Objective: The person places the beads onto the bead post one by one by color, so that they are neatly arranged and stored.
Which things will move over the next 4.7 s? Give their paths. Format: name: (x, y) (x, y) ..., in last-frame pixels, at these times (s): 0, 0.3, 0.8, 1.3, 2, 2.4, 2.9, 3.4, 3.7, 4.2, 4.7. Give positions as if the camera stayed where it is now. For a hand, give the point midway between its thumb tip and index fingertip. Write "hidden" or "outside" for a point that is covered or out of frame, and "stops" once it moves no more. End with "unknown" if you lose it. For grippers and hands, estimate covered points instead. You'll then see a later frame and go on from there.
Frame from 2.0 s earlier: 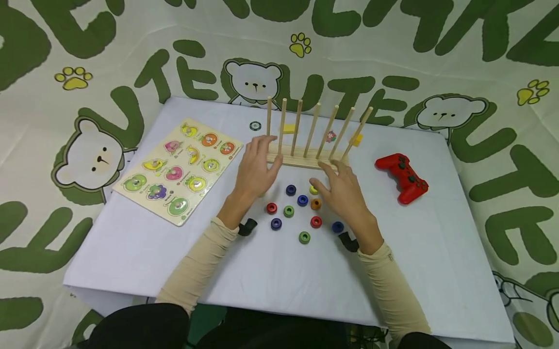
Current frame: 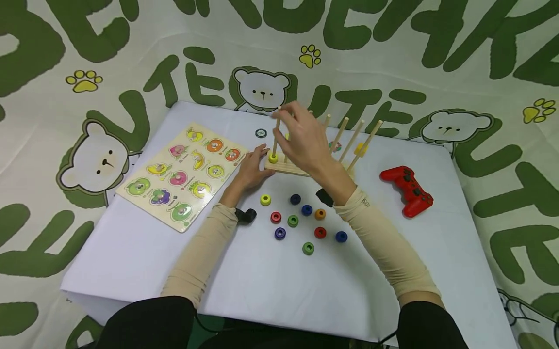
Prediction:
yellow bead: (266, 200) (266, 200) (269, 187) (279, 108) (279, 112) (274, 154) stops
red bead: (276, 217) (276, 217) (276, 217) (276, 217) (276, 217) (276, 217) (276, 216) (281, 175) (294, 114) (295, 108) (286, 160)
right hand: (267, 127) (259, 193) (261, 186) (273, 107) (273, 107) (275, 119) (269, 213) (275, 176) (289, 115) (290, 107) (291, 109)

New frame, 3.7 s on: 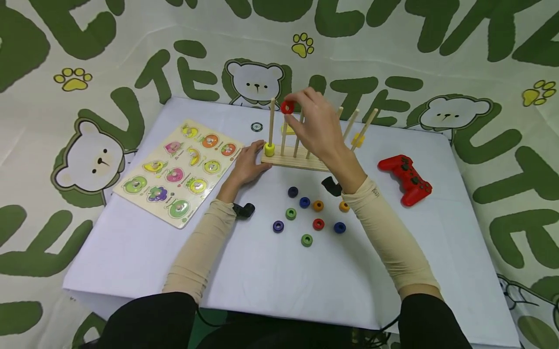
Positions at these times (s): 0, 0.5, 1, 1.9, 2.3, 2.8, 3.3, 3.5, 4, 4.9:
red bead: (287, 107) (289, 100) (282, 153) stops
red bead: (318, 224) (318, 224) (318, 224) (320, 225) (311, 201) (294, 120) (288, 100) (288, 103) (282, 149) (282, 149)
dark purple bead: (293, 192) (293, 192) (293, 192) (293, 192) (293, 192) (293, 192) (293, 192) (293, 192) (293, 192) (297, 160)
right hand: (281, 107) (282, 99) (283, 101) (314, 227) (302, 204) (286, 122) (280, 100) (279, 102) (279, 151) (291, 161)

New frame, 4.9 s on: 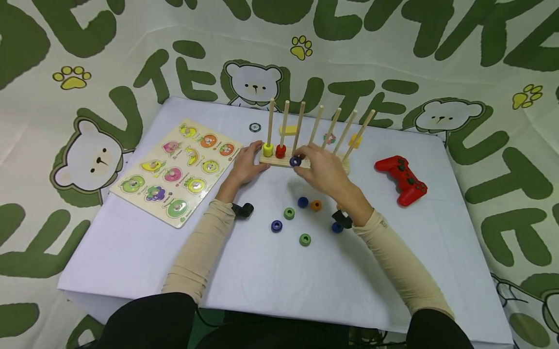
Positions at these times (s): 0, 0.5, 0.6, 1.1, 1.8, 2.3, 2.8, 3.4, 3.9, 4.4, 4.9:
dark purple bead: (295, 161) (303, 105) (304, 104) (304, 101) (293, 155) stops
dark purple bead: (276, 226) (276, 226) (276, 226) (276, 226) (276, 226) (276, 225) (295, 158) (304, 103) (304, 104) (294, 150) (294, 150)
right hand: (290, 162) (297, 102) (297, 101) (298, 100) (287, 151) (270, 230) (286, 162) (297, 100) (297, 99) (298, 130) (284, 216)

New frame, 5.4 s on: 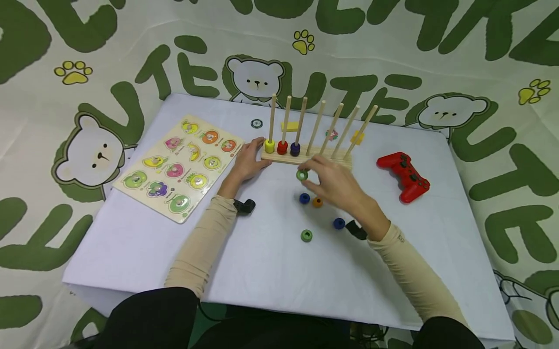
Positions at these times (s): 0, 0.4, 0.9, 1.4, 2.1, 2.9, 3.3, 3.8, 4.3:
green bead: (302, 174) (324, 103) (323, 104) (308, 153) stops
green bead: (307, 236) (307, 236) (307, 236) (307, 236) (305, 234) (325, 101) (321, 106) (309, 149) (309, 149)
right hand: (297, 177) (320, 102) (319, 100) (322, 122) (300, 236) (319, 99) (318, 103) (318, 144) (316, 204)

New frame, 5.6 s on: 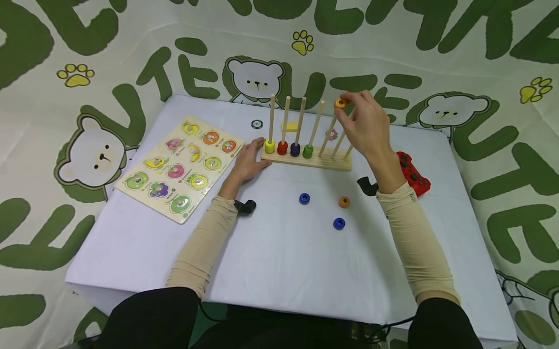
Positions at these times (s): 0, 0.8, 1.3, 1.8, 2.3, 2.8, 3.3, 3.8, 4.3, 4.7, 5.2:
orange bead: (341, 103) (319, 155) stops
orange bead: (344, 202) (344, 202) (341, 192) (341, 108) (339, 105) (320, 151) stops
blue bead: (304, 199) (304, 199) (304, 199) (304, 199) (304, 199) (304, 199) (305, 201) (339, 145) (357, 107) (354, 112) (331, 156)
right hand: (336, 100) (340, 177) (337, 190) (337, 106) (336, 102) (325, 129) (299, 204) (333, 147) (354, 105) (351, 108) (341, 175)

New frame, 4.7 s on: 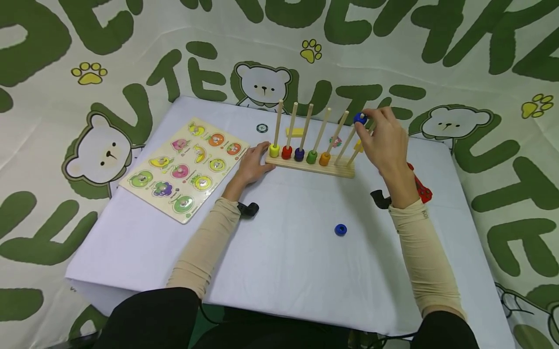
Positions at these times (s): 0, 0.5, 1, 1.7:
blue bead: (360, 119) (336, 162) stops
blue bead: (341, 230) (341, 230) (340, 228) (365, 123)
right hand: (358, 115) (346, 180) (335, 228) (363, 125)

